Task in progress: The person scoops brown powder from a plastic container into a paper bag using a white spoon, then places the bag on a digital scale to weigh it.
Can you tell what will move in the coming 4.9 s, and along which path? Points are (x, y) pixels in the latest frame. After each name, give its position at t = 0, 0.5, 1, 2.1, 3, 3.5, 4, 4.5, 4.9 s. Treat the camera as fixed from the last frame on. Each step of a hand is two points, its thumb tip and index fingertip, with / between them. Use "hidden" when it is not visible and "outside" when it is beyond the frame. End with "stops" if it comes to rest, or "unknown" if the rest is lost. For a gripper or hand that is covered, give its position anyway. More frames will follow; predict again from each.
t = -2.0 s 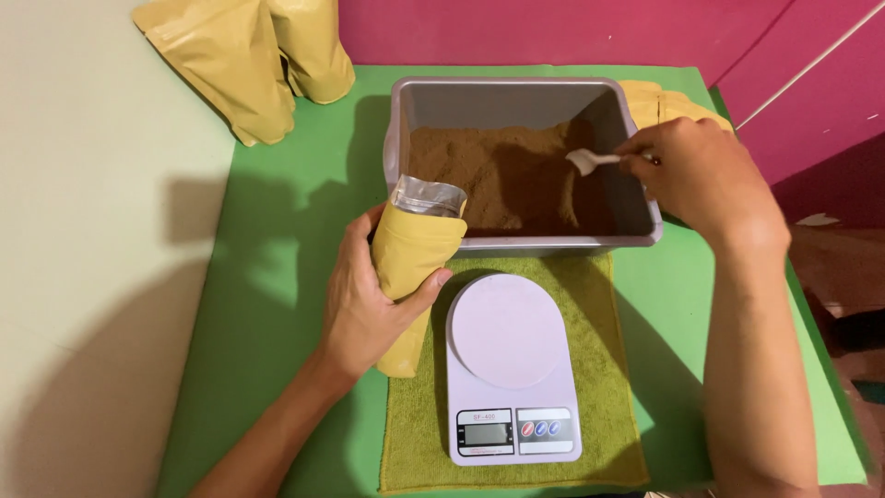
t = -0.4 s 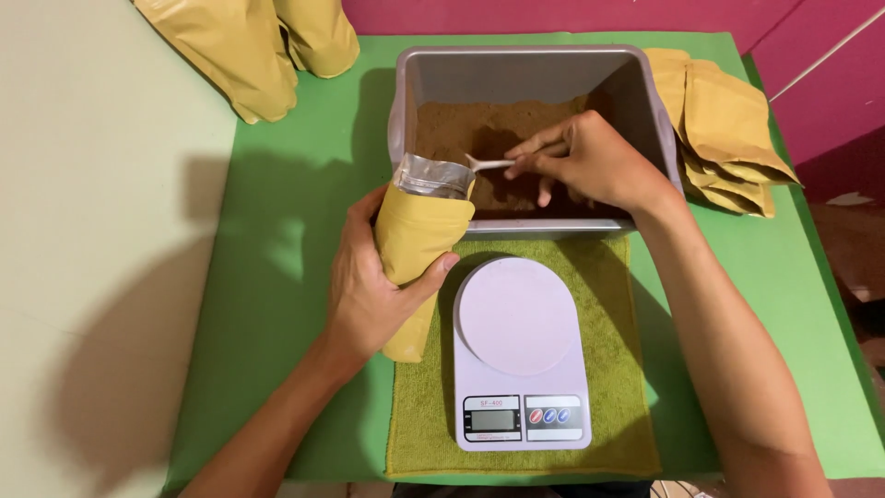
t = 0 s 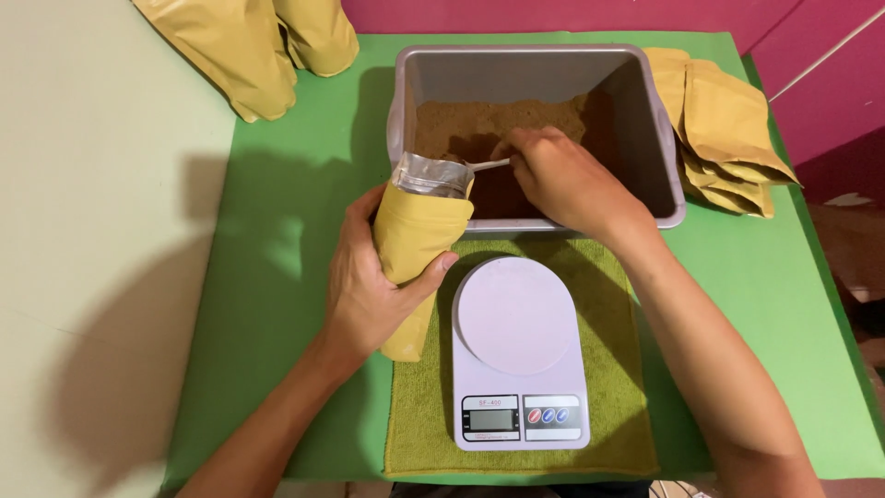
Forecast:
white plastic spoon: (487, 165) (527, 128) (541, 112) (484, 186) (531, 154) (552, 125) (522, 140) (511, 166) (513, 175)
left hand: (450, 260)/(384, 190) (474, 286)/(384, 185) (466, 277)/(391, 188) stops
right hand: (523, 159)/(503, 165) (580, 119)/(549, 101) (589, 107)/(570, 88) (542, 174)/(517, 175) (583, 154)/(551, 153) (588, 137)/(562, 126) (560, 150)/(538, 142) (539, 167)/(523, 164) (548, 161)/(520, 164)

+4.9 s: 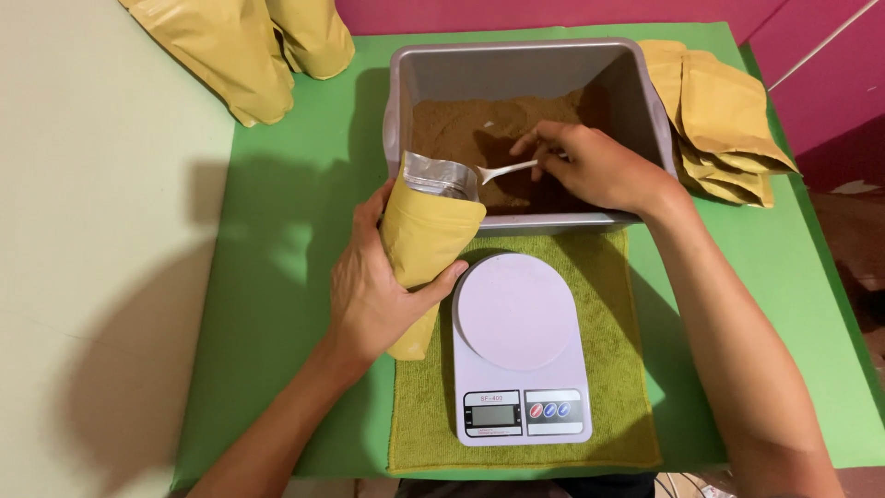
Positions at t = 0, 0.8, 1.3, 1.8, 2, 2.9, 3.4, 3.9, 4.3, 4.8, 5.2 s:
white plastic spoon: (509, 169) (543, 99) (545, 101) (547, 96) (548, 92) (473, 178) (585, 107) (523, 153) (499, 205) (503, 198) (489, 180)
right hand: (543, 154)/(516, 158) (580, 93)/(566, 92) (578, 90)/(559, 90) (582, 91)/(572, 49) (584, 87)/(582, 36) (527, 161)/(491, 157) (620, 115)/(595, 103) (571, 163)/(539, 157) (522, 201)/(502, 195) (532, 193)/(513, 192) (516, 179)/(498, 173)

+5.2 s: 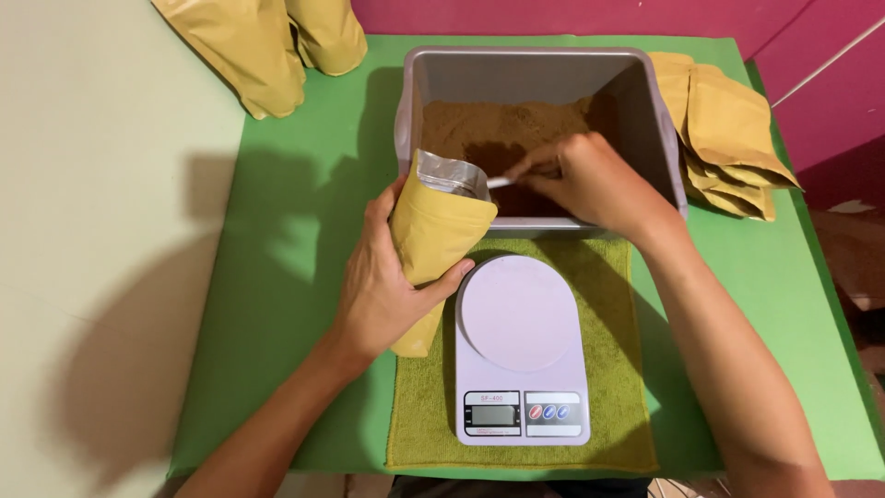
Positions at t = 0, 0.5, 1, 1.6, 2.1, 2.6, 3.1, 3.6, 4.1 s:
white plastic spoon: (499, 181) (487, 139) (497, 106) (477, 133) (499, 178) (541, 109) (554, 94) (556, 90) (492, 167)
right hand: (527, 182)/(509, 175) (519, 146)/(508, 136) (520, 118)/(503, 112) (507, 141)/(492, 134) (511, 171)/(498, 176) (601, 93)/(567, 68) (610, 77)/(579, 79) (616, 71)/(589, 49) (548, 153)/(507, 154)

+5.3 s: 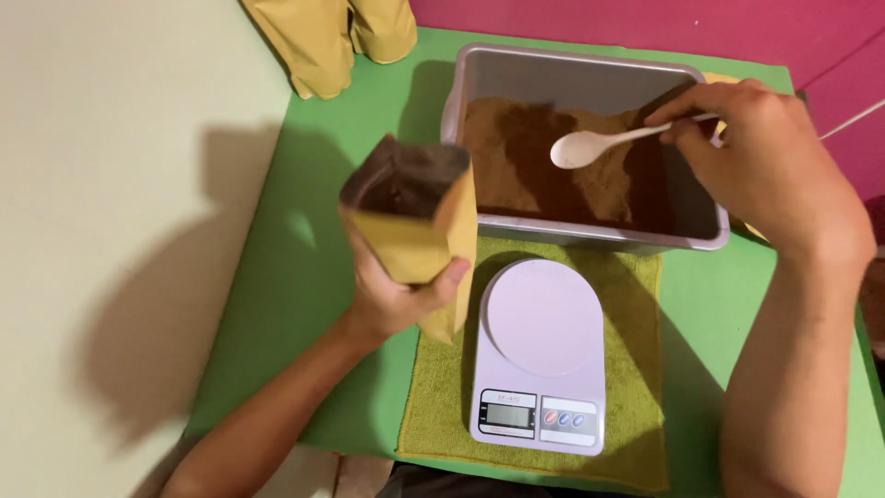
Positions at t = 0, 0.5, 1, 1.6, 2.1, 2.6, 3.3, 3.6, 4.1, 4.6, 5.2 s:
yellow foil-lined paper bag: (418, 242) (448, 227) (455, 227) (458, 228) (456, 228) (459, 233) stops
white plastic spoon: (625, 136) (566, 119) (530, 190) (529, 162) (529, 109) (665, 134) (673, 188) (659, 206) (647, 219) (611, 159) (536, 144)
left hand: (458, 265)/(367, 190) (482, 244)/(418, 165) (490, 249)/(424, 160) (492, 250)/(426, 161) (492, 250)/(426, 162) stops
right hand: (690, 127)/(651, 128) (595, 136)/(583, 125) (563, 186)/(543, 186) (562, 167)/(547, 161) (565, 121)/(550, 130) (724, 135)/(713, 147) (732, 180)/(728, 217) (742, 216)/(722, 234) (704, 217)/(677, 244) (653, 164)/(638, 155) (574, 138)/(562, 148)

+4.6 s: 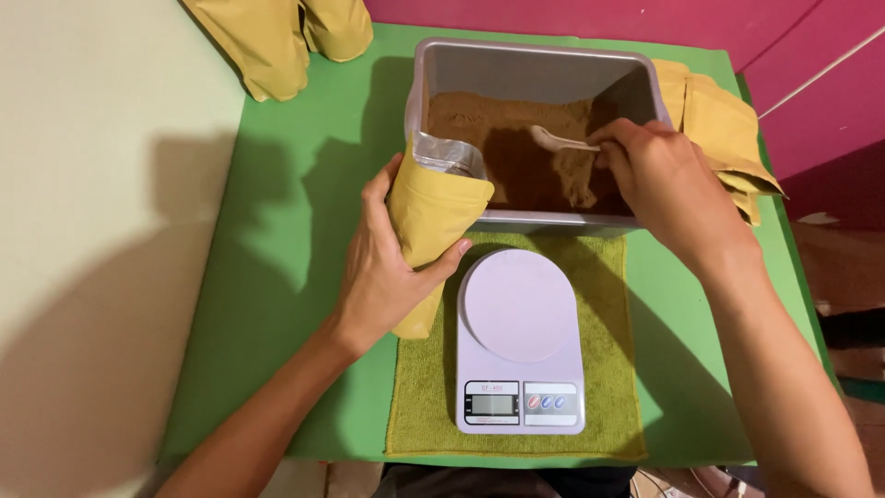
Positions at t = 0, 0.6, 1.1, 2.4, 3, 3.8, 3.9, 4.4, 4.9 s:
white plastic spoon: (571, 144) (499, 134) (555, 166) (605, 176) (511, 167) (540, 96) (545, 95) (512, 152) (500, 158)
right hand: (611, 146)/(597, 139) (534, 126)/(524, 136) (600, 160)/(584, 167) (650, 138)/(628, 154) (546, 149)/(541, 155) (579, 90)/(563, 89) (583, 87)/(568, 89) (545, 139)/(530, 147) (534, 141)/(518, 150)

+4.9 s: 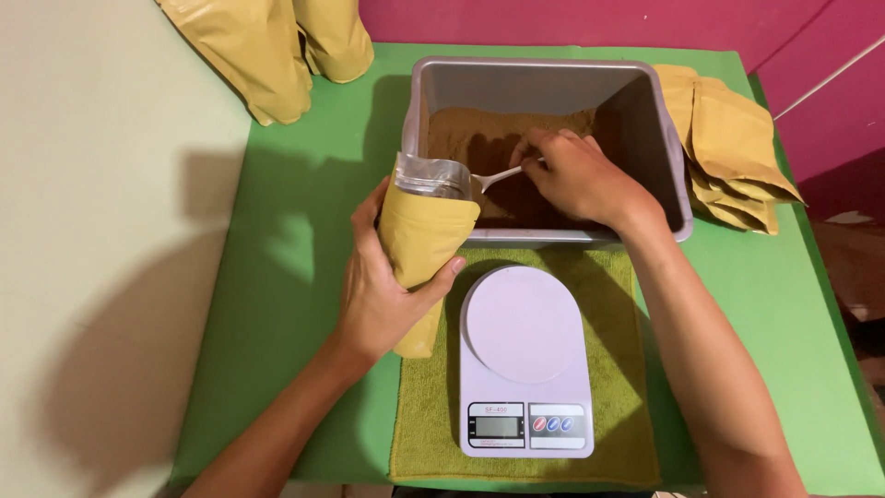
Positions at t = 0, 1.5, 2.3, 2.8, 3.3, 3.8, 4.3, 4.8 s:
white plastic spoon: (498, 176) (527, 141) (542, 123) (545, 122) (560, 114) (637, 122) (659, 110) (650, 114)
right hand: (532, 158)/(516, 167) (557, 136)/(550, 137) (573, 127)/(562, 118) (577, 128)/(572, 97) (592, 119)/(588, 84) (683, 117)/(662, 106) (696, 113)/(687, 90) (689, 113)/(676, 96)

